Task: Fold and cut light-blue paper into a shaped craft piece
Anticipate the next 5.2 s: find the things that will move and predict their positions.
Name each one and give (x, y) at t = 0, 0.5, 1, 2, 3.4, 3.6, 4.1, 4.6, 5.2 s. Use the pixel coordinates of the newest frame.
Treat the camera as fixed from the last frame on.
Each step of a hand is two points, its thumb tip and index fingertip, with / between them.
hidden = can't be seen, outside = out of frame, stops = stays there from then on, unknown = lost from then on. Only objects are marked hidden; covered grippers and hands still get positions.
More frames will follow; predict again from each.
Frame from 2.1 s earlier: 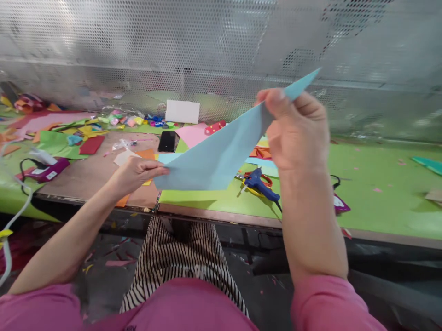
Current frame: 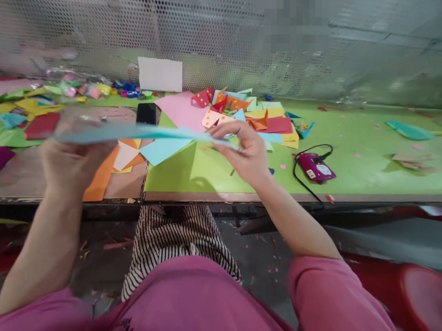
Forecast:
large pointed light-blue paper sheet: (148, 134) (177, 181) (182, 169) (181, 165) (186, 165) (186, 164) stops
right hand: (213, 147)/(213, 141) (202, 201)/(195, 184) (196, 182)/(198, 181) (199, 165)/(212, 175) (206, 170)/(210, 173) (207, 169)/(211, 173) (206, 169)/(212, 173) (205, 169)/(212, 174) (187, 193)/(190, 174)

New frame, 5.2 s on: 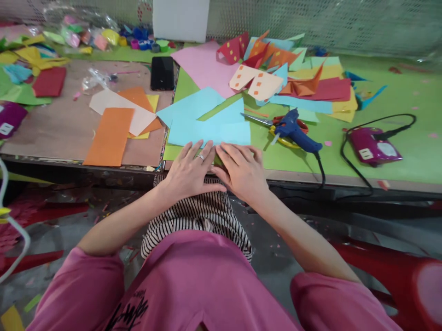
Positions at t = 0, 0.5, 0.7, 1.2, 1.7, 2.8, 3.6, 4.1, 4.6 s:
left hand: (226, 190)/(214, 146) (210, 182)/(192, 144) (195, 179)/(175, 143) (215, 179)/(207, 147) (214, 182)/(209, 145) (191, 175)/(173, 140) (202, 177)/(188, 145) (197, 175)/(183, 147) (195, 177)/(180, 146)
right hand: (212, 166)/(215, 146) (211, 168)/(216, 147) (210, 168)/(216, 147) (212, 183)/(207, 165) (211, 175)/(224, 150) (213, 167)/(224, 148) (229, 167)/(242, 152) (217, 168)/(236, 146) (222, 165)/(232, 151)

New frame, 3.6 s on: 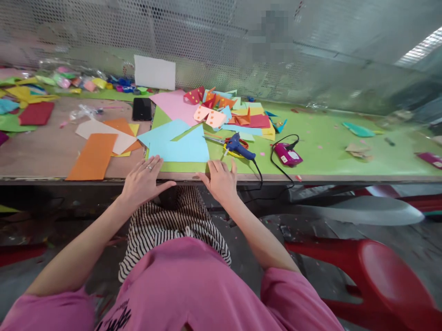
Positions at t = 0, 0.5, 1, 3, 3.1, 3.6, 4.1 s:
large pointed light-blue paper sheet: (183, 149) (183, 149) (183, 149) (196, 91) (199, 115) (172, 142) (174, 143)
blue hot glue gun: (238, 146) (238, 146) (238, 146) (238, 146) (238, 146) (238, 146) (259, 145)
right hand: (197, 173)/(207, 163) (188, 174)/(201, 158) (191, 172)/(199, 162) (204, 106)/(203, 101) (203, 114)/(202, 107) (243, 156)/(243, 146) (266, 151)/(261, 144)

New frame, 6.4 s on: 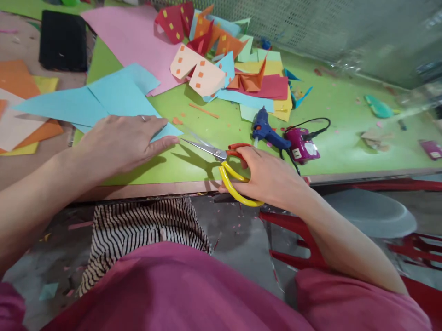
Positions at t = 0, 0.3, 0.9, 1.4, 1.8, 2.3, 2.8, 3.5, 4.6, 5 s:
large pointed light-blue paper sheet: (107, 106) (110, 104) (110, 101) (109, 100) (110, 101) (111, 103) (106, 111) (106, 109) (103, 112) (109, 125)
scissors with red and yellow handles: (225, 158) (224, 154) (224, 156) (223, 155) (224, 155) (220, 153) (207, 152) (210, 156) (204, 161) (204, 186)
left hand: (176, 140)/(163, 129) (175, 138)/(161, 133) (179, 126)/(159, 132) (176, 126)/(155, 134) (176, 125)/(157, 134) (180, 136)/(155, 137) (157, 148)/(149, 119) (165, 168)/(173, 146) (156, 160)/(159, 131) (154, 171)/(150, 135)
right hand: (221, 180)/(228, 154) (224, 176)/(229, 152) (224, 177)/(227, 151) (222, 176)/(225, 150) (224, 176)/(228, 150) (221, 173)/(228, 149) (214, 155)/(218, 147) (222, 152)/(223, 152) (216, 156)/(218, 158) (224, 188)/(220, 185)

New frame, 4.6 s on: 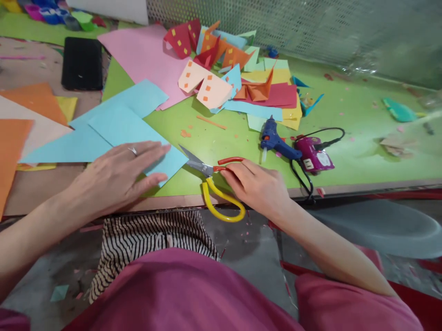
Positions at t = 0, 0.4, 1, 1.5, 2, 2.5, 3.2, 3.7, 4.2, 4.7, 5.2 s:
large pointed light-blue paper sheet: (117, 133) (123, 142) (119, 144) (109, 146) (108, 146) (108, 143) (111, 145) (109, 147) stops
scissors with red and yellow handles: (211, 173) (211, 198) (205, 202) (202, 202) (194, 193) (197, 190) (197, 191) (198, 191) (194, 186) (198, 181) (200, 180)
left hand: (164, 174)/(167, 145) (162, 184)/(159, 147) (167, 183)/(158, 145) (161, 182)/(151, 145) (162, 181)/(155, 143) (162, 177)/(158, 143) (156, 182)/(160, 154) (155, 217)/(166, 169) (156, 217)/(165, 170) (161, 221)/(165, 165) (162, 221)/(164, 164)
right hand: (224, 169)/(225, 169) (232, 201)/(227, 198) (228, 210)/(224, 206) (224, 207)/(221, 203) (217, 198)/(214, 194) (214, 192)/(216, 189) (216, 190)/(218, 191) (219, 184)/(221, 185) (213, 178)/(208, 177) (214, 171)/(211, 169) (219, 174)/(220, 174)

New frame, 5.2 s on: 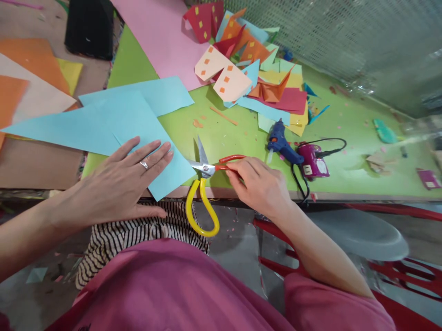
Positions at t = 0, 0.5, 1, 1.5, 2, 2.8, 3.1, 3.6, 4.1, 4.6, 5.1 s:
scissors with red and yellow handles: (208, 173) (203, 176) (202, 173) (203, 170) (201, 165) (203, 166) (204, 166) (199, 159) (205, 158) (201, 156) (198, 152)
left hand: (167, 210)/(176, 152) (168, 212)/(174, 152) (162, 204)/(166, 143) (158, 197)/(158, 143) (160, 199)/(160, 143) (167, 195)/(166, 145) (166, 198)/(166, 146) (167, 197)/(168, 145) (167, 194)/(165, 139) stops
right hand: (229, 169)/(229, 170) (220, 178)/(221, 180) (219, 177)/(219, 180) (216, 173)/(218, 177) (215, 168)/(217, 172) (216, 169)/(217, 170) (218, 168)/(220, 171) (215, 163)/(218, 165) (221, 160)/(222, 162) (217, 157)/(220, 162) (215, 154)/(218, 157)

